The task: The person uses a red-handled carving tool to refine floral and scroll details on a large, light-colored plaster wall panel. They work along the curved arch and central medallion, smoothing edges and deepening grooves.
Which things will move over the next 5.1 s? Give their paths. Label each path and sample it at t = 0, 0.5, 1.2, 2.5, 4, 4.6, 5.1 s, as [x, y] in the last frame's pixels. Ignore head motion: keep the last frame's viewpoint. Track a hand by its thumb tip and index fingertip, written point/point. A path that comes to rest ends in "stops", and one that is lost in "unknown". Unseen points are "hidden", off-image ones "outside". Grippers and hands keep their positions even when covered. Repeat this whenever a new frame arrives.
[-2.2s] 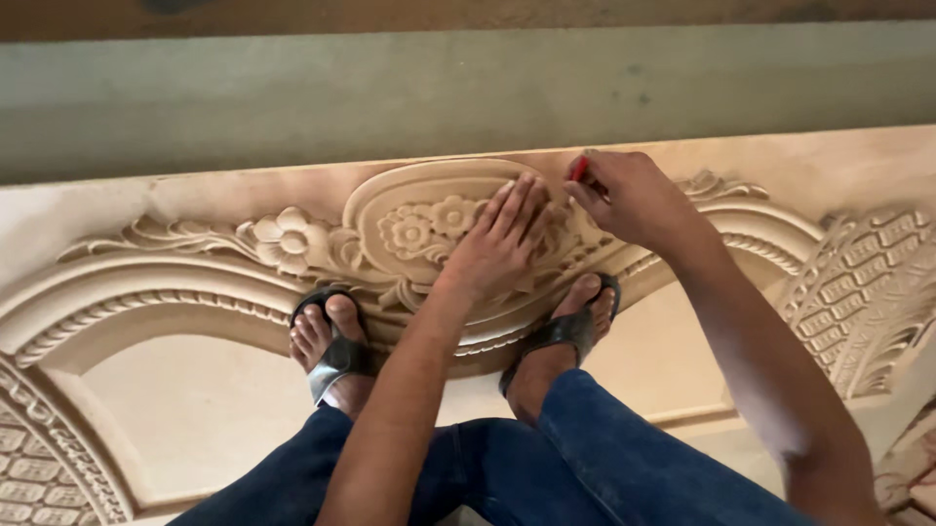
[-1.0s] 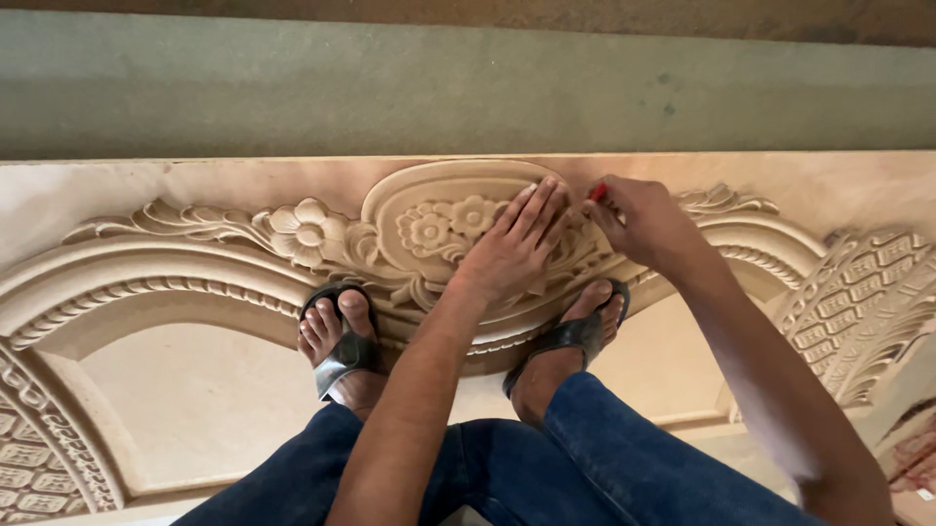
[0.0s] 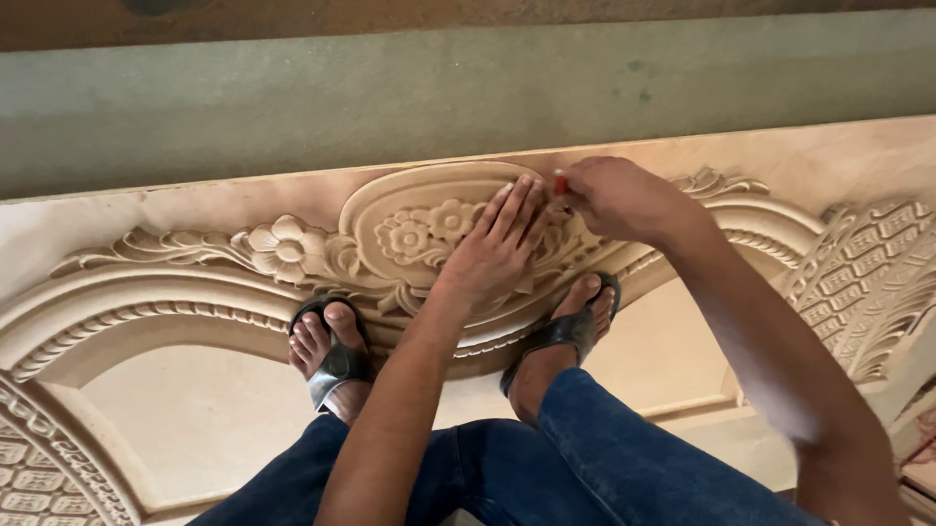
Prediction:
red pencil: [562, 186] [569, 166] [589, 159] [620, 161] [619, 172] [609, 166] [613, 153]
left hand: [534, 247]/[544, 199] [532, 249]/[544, 201] [595, 273]/[599, 220] [587, 263]/[599, 218] [579, 269]/[591, 223] [581, 272]/[586, 228] [585, 280]/[591, 221]
right hand: [568, 200]/[566, 193] [567, 187]/[571, 183] [575, 180]/[583, 173] [606, 175]/[601, 167] [605, 186]/[594, 177] [598, 185]/[587, 178] [604, 175]/[597, 167]

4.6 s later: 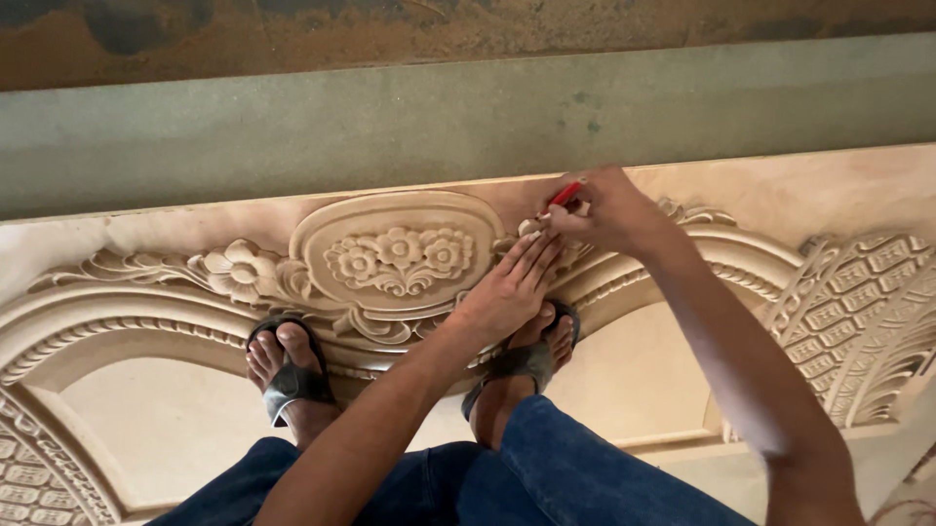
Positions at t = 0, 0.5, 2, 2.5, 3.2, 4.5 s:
red pencil: [563, 196] [565, 183] [582, 200] [589, 198] [600, 224] [602, 215]
left hand: [543, 298]/[550, 254] [548, 307]/[554, 248] [537, 288]/[546, 238] stops
right hand: [551, 215]/[541, 206] [554, 206]/[550, 196] [565, 210]/[554, 200] [569, 209]/[560, 197] [576, 221]/[574, 205] [582, 220]/[578, 207]

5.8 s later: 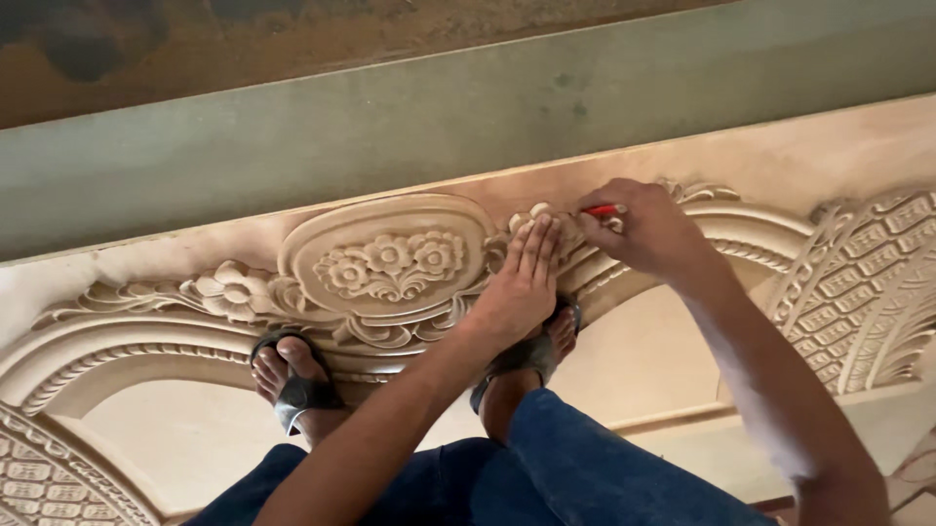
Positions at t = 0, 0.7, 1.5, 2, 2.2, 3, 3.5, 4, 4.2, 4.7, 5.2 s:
red pencil: [598, 210] [590, 201] [602, 171] [572, 178] [571, 180] [576, 173] [619, 138] [737, 124] [675, 130] [649, 128] [704, 117]
left hand: [543, 281]/[548, 233] [549, 281]/[552, 233] [590, 285]/[602, 236] [593, 282]/[603, 236] [593, 283]/[605, 237] [591, 276]/[597, 231] [615, 267]/[611, 230] [623, 273]/[624, 228] [596, 262]/[608, 221] [589, 262]/[601, 222] [584, 290]/[606, 246]
right hand: [582, 225]/[581, 205] [579, 215]/[579, 204] [584, 198]/[584, 183] [565, 202]/[578, 192] [565, 205]/[576, 197] [568, 198]/[574, 188] [586, 158]/[594, 160] [709, 127]/[707, 122] [647, 145]/[642, 137] [626, 144]/[622, 135] [674, 119]/[664, 104]

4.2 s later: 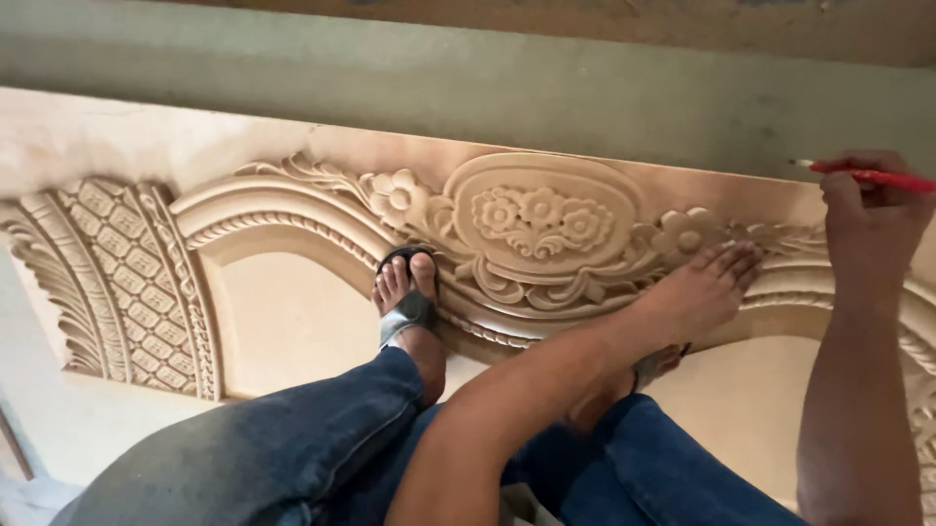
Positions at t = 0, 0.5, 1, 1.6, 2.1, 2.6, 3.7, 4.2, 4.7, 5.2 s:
red pencil: [870, 175] [846, 164] [910, 166] [839, 153] [873, 150] [881, 168] [913, 125] [717, 145] [596, 201] [516, 245]
left hand: [731, 292]/[756, 256] [722, 291]/[747, 257] [712, 314]/[748, 278] [707, 315]/[741, 281] [722, 314]/[761, 282] [722, 321]/[753, 290] [718, 315]/[754, 291] [711, 301]/[723, 285] [652, 278]/[654, 258] [651, 287]/[647, 250]
right hand: [834, 185]/[831, 176] [816, 175]/[814, 167] [875, 162]/[869, 147] [825, 176]/[825, 160] [837, 165]/[831, 153] [850, 169]/[845, 150] [916, 110]/[908, 69] [701, 121]/[692, 96] [574, 178]/[574, 170] [501, 233]/[489, 211]

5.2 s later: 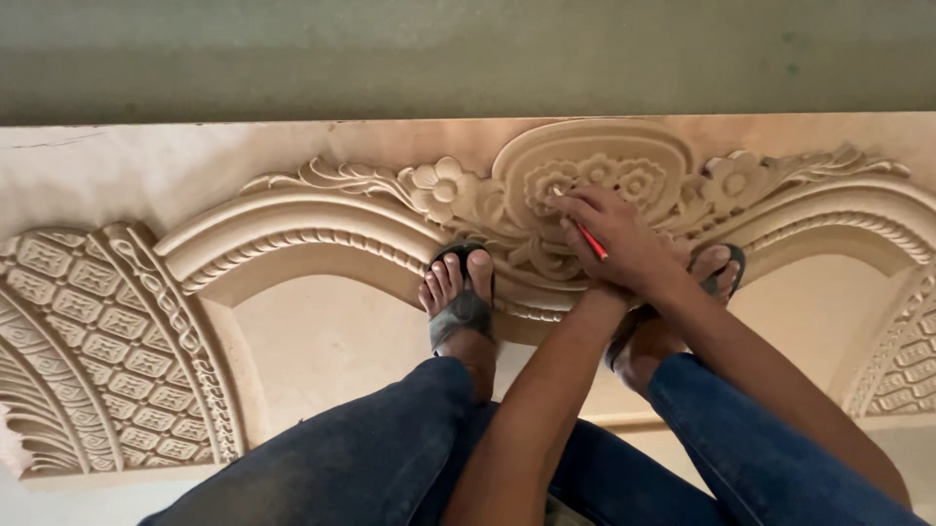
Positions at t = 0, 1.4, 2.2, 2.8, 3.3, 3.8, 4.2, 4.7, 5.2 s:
red pencil: [585, 234] [609, 223] [613, 229] [604, 233] [608, 237] [605, 238] [608, 234] stops
left hand: [684, 252]/[673, 217] [689, 257]/[661, 243] [679, 238]/[657, 200] [676, 237]/[661, 205] [674, 238]/[662, 210] [668, 238]/[659, 215] [660, 239]/[653, 220] [657, 239]/[651, 226] [655, 240]/[650, 231]
right hand: [564, 224]/[550, 203] [594, 220]/[588, 186] [596, 223]/[587, 193] [581, 226]/[578, 207] [586, 226]/[582, 201] [585, 227]/[580, 203] [587, 222]/[581, 198] [582, 219]/[574, 191] [581, 218]/[573, 193]

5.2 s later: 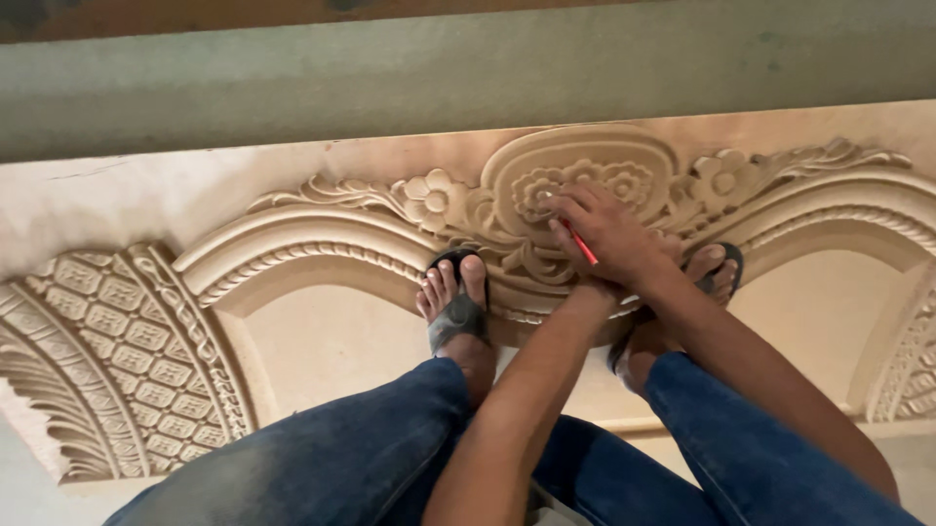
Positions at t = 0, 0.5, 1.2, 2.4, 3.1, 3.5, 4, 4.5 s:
red pencil: [576, 238] [748, 190] [625, 231] [597, 228] [595, 226] [598, 224] [599, 229] [595, 221]
left hand: [641, 247]/[636, 238] [643, 215]/[640, 209] [568, 225]/[588, 192] [538, 227]/[563, 177] [430, 217]/[404, 181] [384, 208]/[395, 176] [394, 190]/[399, 182] [416, 169]/[416, 169]
right hand: [556, 228]/[546, 205] [716, 186]/[712, 143] [613, 215]/[616, 180] [586, 219]/[589, 184] [581, 216]/[588, 182] [584, 213]/[589, 180] [590, 219]/[594, 184] [585, 215]/[588, 178]

